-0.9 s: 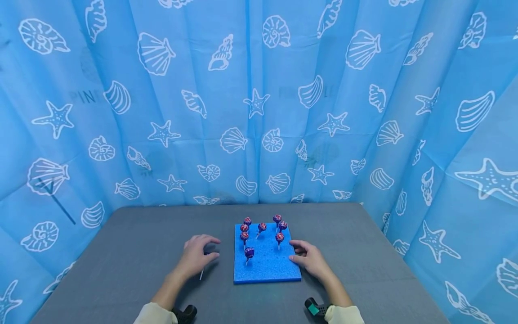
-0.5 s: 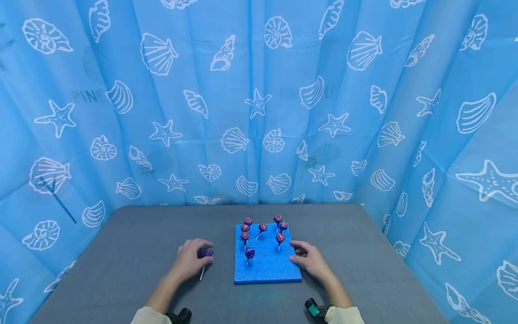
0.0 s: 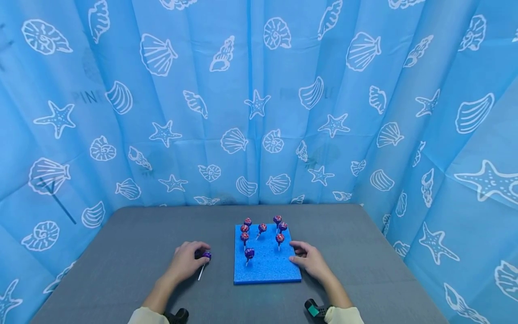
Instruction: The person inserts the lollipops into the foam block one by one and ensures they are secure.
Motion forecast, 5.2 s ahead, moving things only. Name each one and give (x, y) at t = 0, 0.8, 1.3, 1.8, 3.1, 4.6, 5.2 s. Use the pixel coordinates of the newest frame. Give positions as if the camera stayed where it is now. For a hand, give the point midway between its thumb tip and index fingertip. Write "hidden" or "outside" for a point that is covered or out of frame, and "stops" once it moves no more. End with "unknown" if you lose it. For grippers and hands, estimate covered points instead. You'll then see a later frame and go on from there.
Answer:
purple and red wrapped lollipop: (207, 257) (209, 253) (211, 240) (219, 225) (256, 223) (262, 232) (263, 233)
left hand: (215, 254) (216, 250) (219, 238) (228, 222) (264, 222) (270, 234) (270, 233)

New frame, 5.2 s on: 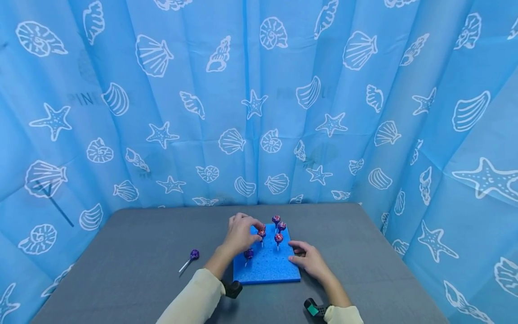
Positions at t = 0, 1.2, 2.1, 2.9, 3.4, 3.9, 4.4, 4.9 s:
purple wrapped lollipop: (194, 256) (194, 256) hidden hidden (193, 261) (200, 258) (207, 251) (214, 242)
left hand: (268, 233) (247, 237) (223, 252) (207, 260) (203, 265) (211, 259) (217, 253) (225, 242)

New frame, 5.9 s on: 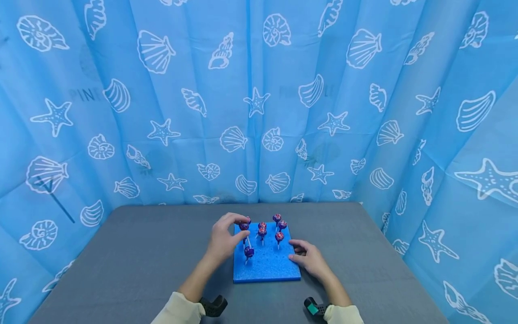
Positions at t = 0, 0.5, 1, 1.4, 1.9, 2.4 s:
purple wrapped lollipop: (244, 228) (255, 232) (261, 237) (261, 237) (263, 240) (263, 242)
left hand: (254, 226) (266, 232) (272, 236) (273, 237) (274, 239) (274, 241)

